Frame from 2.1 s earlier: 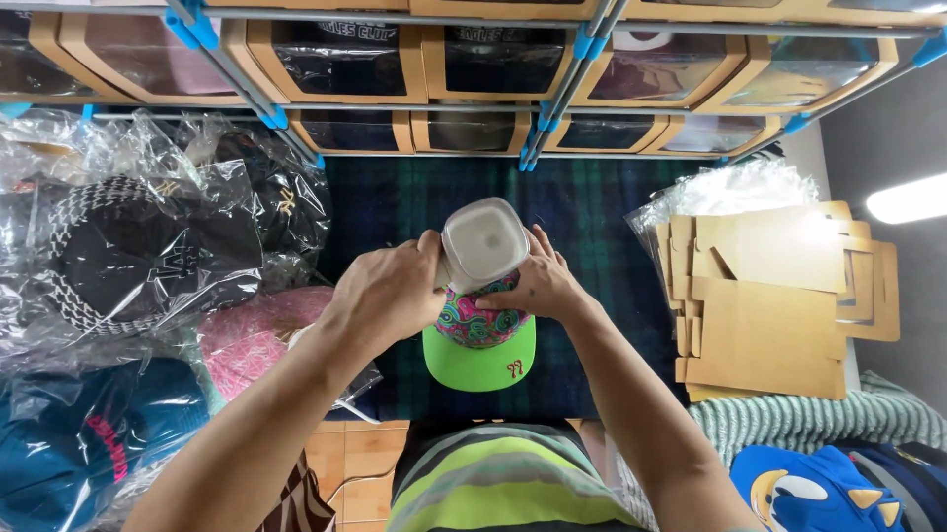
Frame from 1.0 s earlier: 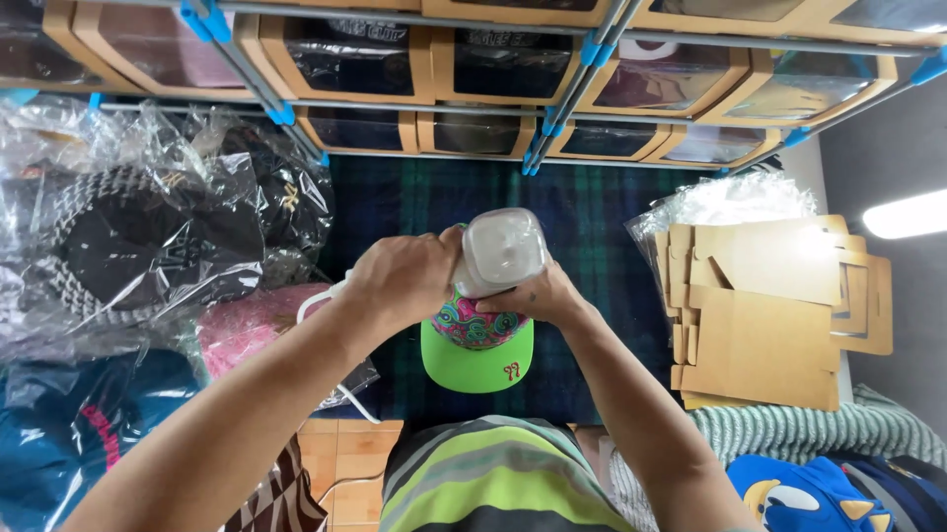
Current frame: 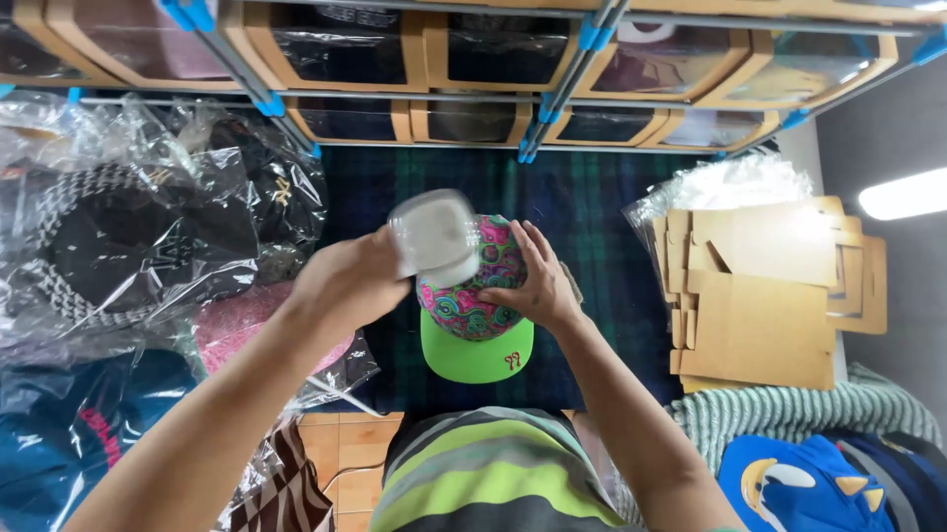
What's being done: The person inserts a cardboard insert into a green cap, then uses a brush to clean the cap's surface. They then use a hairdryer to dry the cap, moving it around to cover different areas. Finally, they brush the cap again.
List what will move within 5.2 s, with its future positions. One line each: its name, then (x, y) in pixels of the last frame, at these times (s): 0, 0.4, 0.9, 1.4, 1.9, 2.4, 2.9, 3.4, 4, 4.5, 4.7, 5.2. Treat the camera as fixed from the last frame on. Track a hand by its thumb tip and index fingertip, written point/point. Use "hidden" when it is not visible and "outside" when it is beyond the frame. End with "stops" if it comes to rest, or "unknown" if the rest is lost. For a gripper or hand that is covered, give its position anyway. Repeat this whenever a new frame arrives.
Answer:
white handheld dryer: (438, 239) (476, 254) (465, 187) (521, 208) (381, 197) (512, 189) (377, 203) (455, 166) (367, 259) (371, 284) (370, 307) (378, 321)
left hand: (408, 285)/(398, 252) (431, 290)/(430, 253) (435, 215)/(418, 206) (466, 230)/(463, 212) (369, 244)/(358, 233) (467, 206)/(463, 202) (362, 243)/(348, 238) (432, 204)/(418, 193) (370, 300)/(361, 298) (378, 321)/(371, 317) (381, 337)/(376, 332) (391, 358)/(385, 363)
right hand: (480, 303)/(514, 223) (478, 309)/(513, 234) (473, 308)/(525, 230) (473, 304)/(523, 235) (476, 302)/(527, 228) (474, 304)/(525, 249) (486, 287)/(521, 242) (512, 249)/(511, 235) (509, 246)/(508, 220) stops

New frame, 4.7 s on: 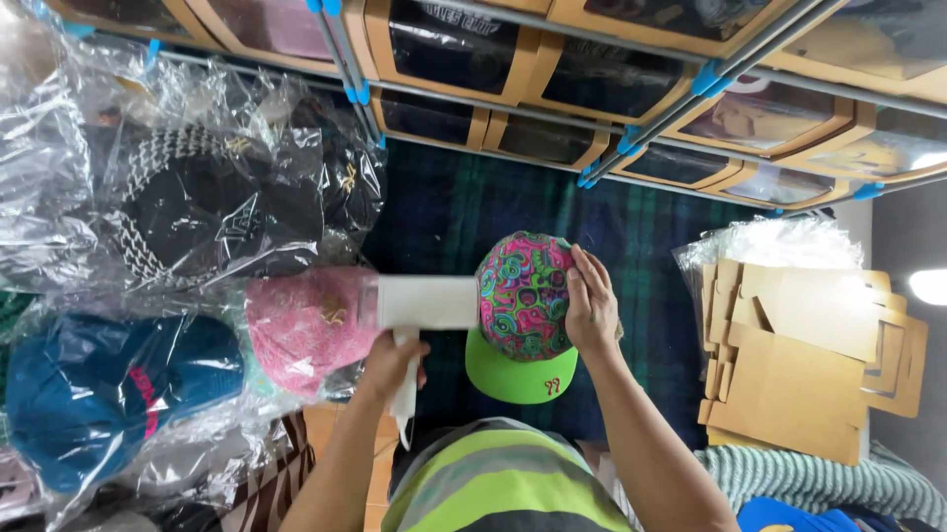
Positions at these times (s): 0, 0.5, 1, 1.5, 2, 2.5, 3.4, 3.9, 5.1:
white handheld dryer: (419, 303) (427, 319) (510, 259) (560, 229) (424, 259) (535, 183) (421, 319) (550, 318) (583, 214)
patterned cap with green brim: (524, 316) (524, 307) (524, 317) (523, 318) (524, 313) (520, 315) (522, 314) (492, 310) (541, 321)
left hand: (426, 336)/(418, 328) (435, 359)/(427, 363) (470, 303)/(467, 291) (510, 258)/(506, 250) (423, 308)/(411, 301) (507, 218)/(497, 207) (431, 370)/(423, 362) (561, 385)/(539, 346) (519, 311)/(494, 280)
right hand: (575, 269)/(577, 244) (574, 268)/(576, 243) (570, 271)/(573, 246) (569, 274)/(571, 258) (576, 272)/(577, 243) (576, 271)/(576, 245) (578, 273)/(578, 246) (574, 405)/(588, 346) (598, 271)/(613, 237)

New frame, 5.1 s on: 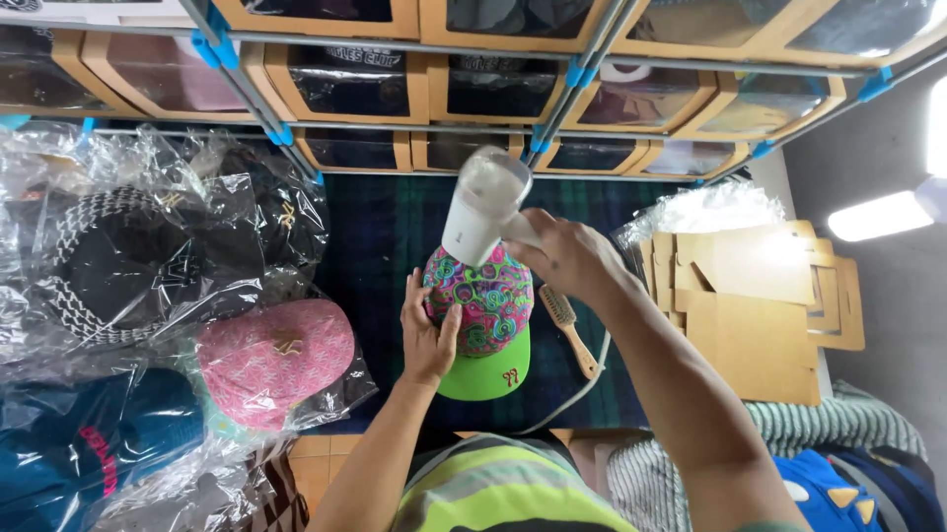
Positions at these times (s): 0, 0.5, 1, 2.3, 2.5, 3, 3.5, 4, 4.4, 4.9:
white handheld dryer: (485, 207) (557, 214) (574, 265) (590, 301) (572, 246) (538, 212) (572, 267) (557, 233) (578, 347) (534, 355)
left hand: (458, 311)/(430, 287) (452, 304)/(425, 265) (455, 304)/(426, 262) (462, 309)/(425, 265) (461, 308)/(422, 263) (459, 307)/(423, 264) (460, 309)/(426, 265) (457, 309)/(423, 267) (423, 338)/(414, 326) (437, 352)/(444, 356)
right hand: (508, 255)/(519, 223) (575, 233)/(581, 242) (588, 304)/(591, 296) (599, 329)/(589, 331) (579, 289)/(585, 288) (559, 247)/(568, 231) (588, 286)/(579, 302) (564, 284)/(577, 283) (579, 388)/(593, 404) (525, 402)/(552, 391)

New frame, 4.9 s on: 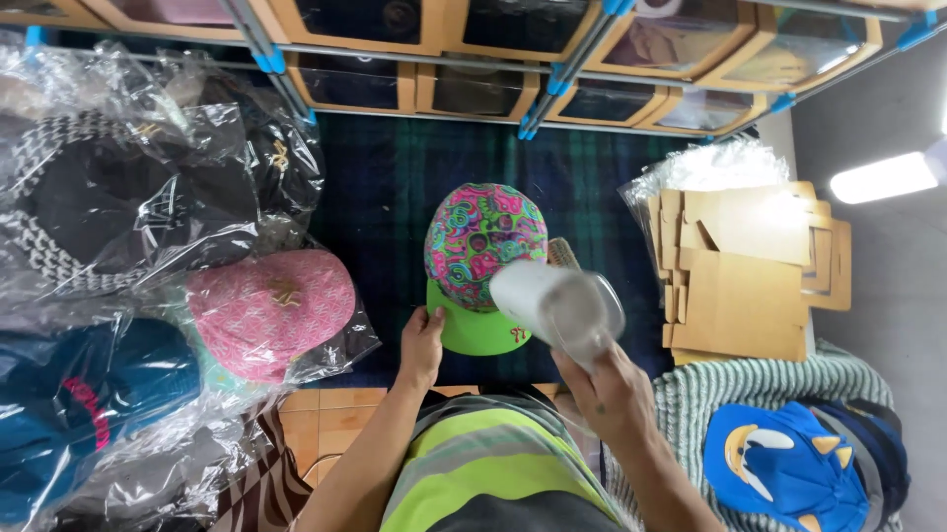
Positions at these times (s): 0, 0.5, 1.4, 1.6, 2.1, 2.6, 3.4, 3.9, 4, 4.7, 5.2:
white handheld dryer: (558, 306) (509, 318) (516, 270) (577, 271) (586, 283) (589, 285) (642, 223) (446, 150) (446, 157) (490, 202) (509, 209)
patterned cap with green brim: (482, 269) (481, 257) (475, 270) (481, 267) (480, 267) (503, 255) (511, 237) (497, 250) (489, 254) (490, 265) (484, 270)
left hand: (445, 304)/(451, 308) (446, 305)/(452, 309) (443, 306)/(448, 313) (442, 305)/(448, 313) (441, 304)/(445, 313) (493, 229)/(465, 185) (502, 242)/(470, 206) (458, 210)/(435, 183) (447, 215)/(416, 192) (475, 234)/(446, 209) (486, 241)/(459, 219)
right hand: (548, 353)/(575, 343) (531, 365)/(549, 315) (536, 315)/(549, 273) (580, 319)/(600, 282) (592, 325)/(606, 316) (596, 312)/(586, 321) (618, 261)/(610, 272) (502, 246)/(525, 210) (494, 253)/(538, 211) (487, 266)/(541, 214) (490, 275)/(543, 223)

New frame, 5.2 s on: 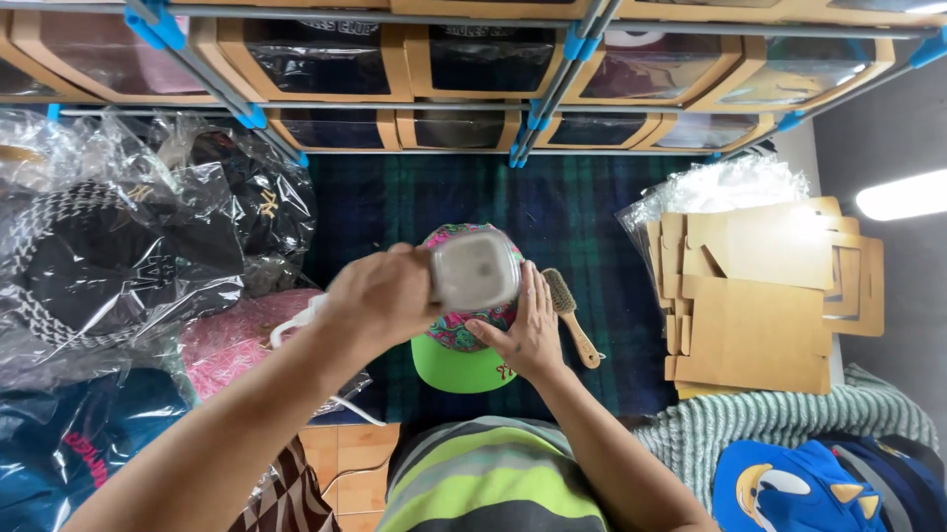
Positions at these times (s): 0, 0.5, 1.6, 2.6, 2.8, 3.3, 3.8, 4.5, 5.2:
white handheld dryer: (473, 270) (516, 269) (489, 246) (425, 172) (363, 219) (352, 265) (417, 178) (355, 294) (365, 339)
left hand: (448, 306)/(425, 280) (478, 298)/(464, 274) (451, 270)/(435, 249) (409, 202)/(395, 202) (357, 250)/(338, 266) (353, 292)/(347, 299) (402, 212)/(387, 210) (371, 323)/(368, 335) (383, 363)/(378, 370)
right hand: (466, 328)/(525, 269) (477, 330)/(524, 280) (501, 301)/(521, 266) (506, 249)/(498, 227) stops

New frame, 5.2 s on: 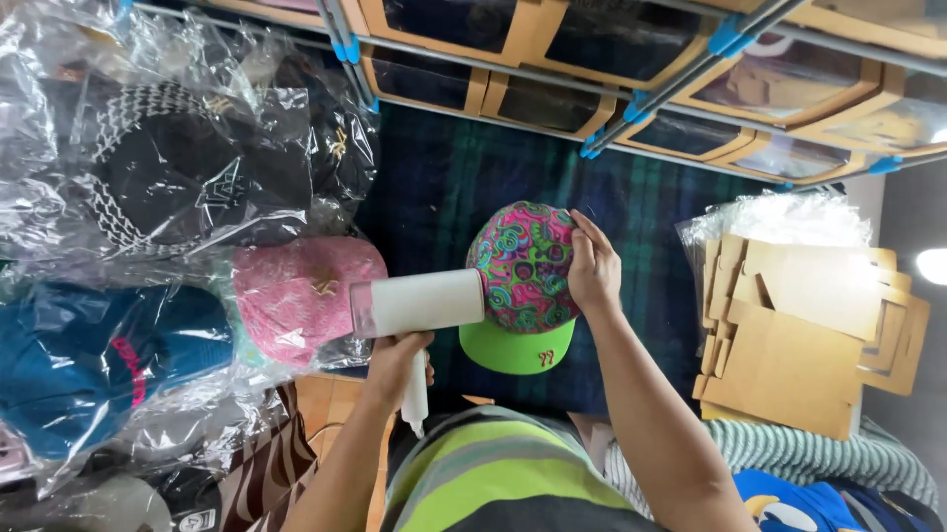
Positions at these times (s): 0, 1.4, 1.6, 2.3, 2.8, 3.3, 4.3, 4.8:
white handheld dryer: (419, 303) (416, 281) (416, 258) (481, 340) (638, 272) (580, 228) (649, 279) (646, 309)
patterned cap with green brim: (521, 287) (523, 291) (524, 290) (557, 292) (519, 291) stops
left hand: (435, 330)/(425, 336) (430, 309)/(424, 312) (426, 291)/(418, 295) (514, 406)/(516, 394) (479, 333)/(470, 322) stops
right hand: (581, 241)/(572, 217) (582, 241)/(568, 222) (582, 240)/(571, 215) (495, 436)/(489, 397) (656, 328)/(657, 291) (605, 281)/(622, 238) (658, 327)/(661, 326) (652, 331)/(643, 346)

